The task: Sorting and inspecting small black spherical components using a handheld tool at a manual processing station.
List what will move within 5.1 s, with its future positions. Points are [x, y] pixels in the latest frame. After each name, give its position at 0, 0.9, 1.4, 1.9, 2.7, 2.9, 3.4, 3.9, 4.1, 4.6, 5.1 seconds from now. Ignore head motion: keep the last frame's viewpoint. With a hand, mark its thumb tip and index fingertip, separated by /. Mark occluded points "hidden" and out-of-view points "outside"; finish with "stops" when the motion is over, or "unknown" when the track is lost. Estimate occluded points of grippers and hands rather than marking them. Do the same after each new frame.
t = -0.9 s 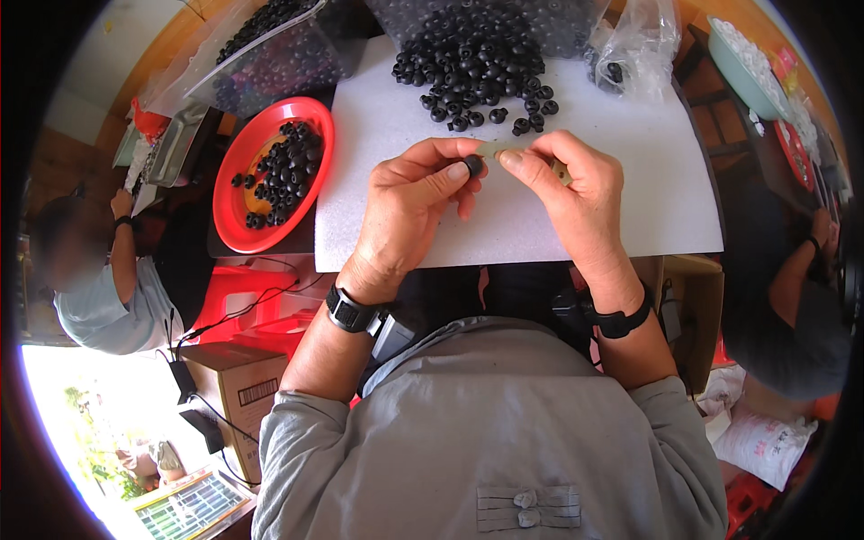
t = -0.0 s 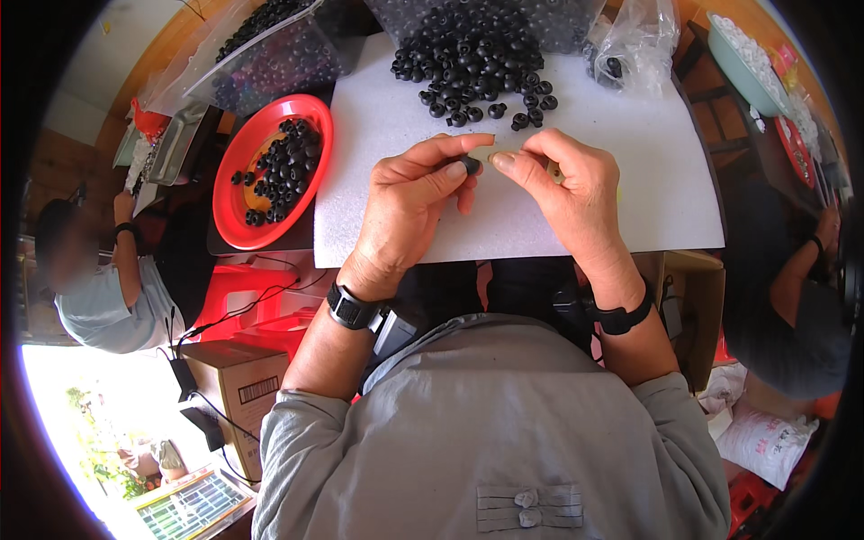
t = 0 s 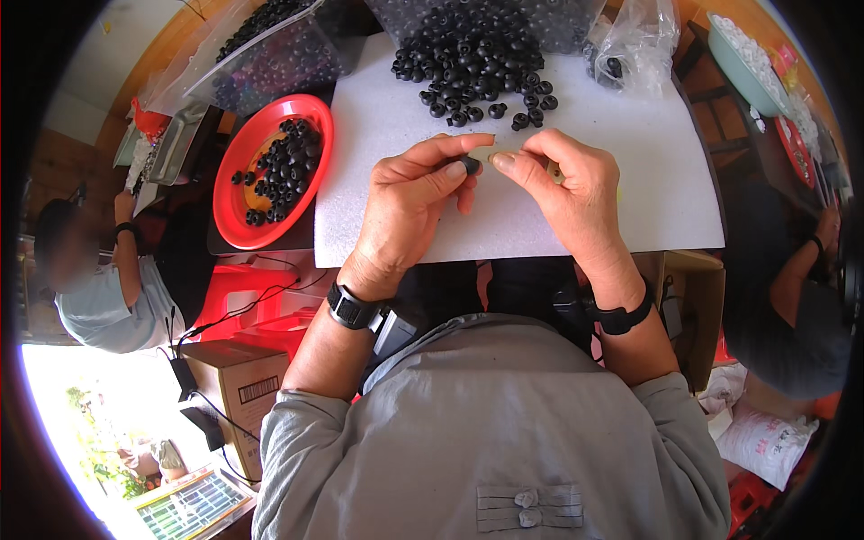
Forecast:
small knife: [516, 159] [513, 160] [509, 162] [520, 155] [515, 156] [522, 144] [509, 166] [506, 180] [506, 182] [547, 171] [590, 99]
black spherical component: [468, 165] [465, 164] [463, 166] [467, 160] [502, 186] [483, 177] [465, 173] [444, 165] [316, 142] hidden hidden
left hand: [462, 168]/[480, 143] [458, 165]/[479, 142] [454, 164]/[474, 148] [459, 162]/[475, 140] [495, 185]/[508, 166] [474, 180]/[490, 157] [456, 176]/[471, 150] [429, 171]/[443, 145] [314, 156]/[320, 131] [443, 130]/[430, 88] [447, 70]/[408, 47]
right hand: [500, 160]/[532, 171] [500, 161]/[533, 173] [499, 163]/[534, 178] [513, 152]/[535, 166] [504, 162]/[533, 167] [509, 152]/[535, 160] [498, 165]/[536, 179] [494, 180]/[533, 189] [499, 179]/[532, 186] [548, 184]/[544, 176] [584, 91]/[599, 90]

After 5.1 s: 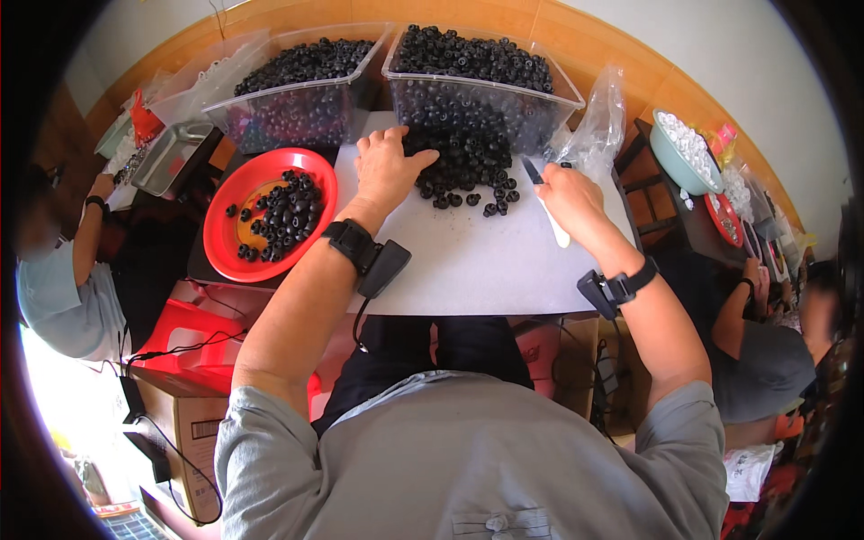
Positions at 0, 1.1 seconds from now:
pile of black spherical components: [462, 159] [456, 182]
left hand: [433, 157]/[403, 130] [459, 213]/[444, 168]

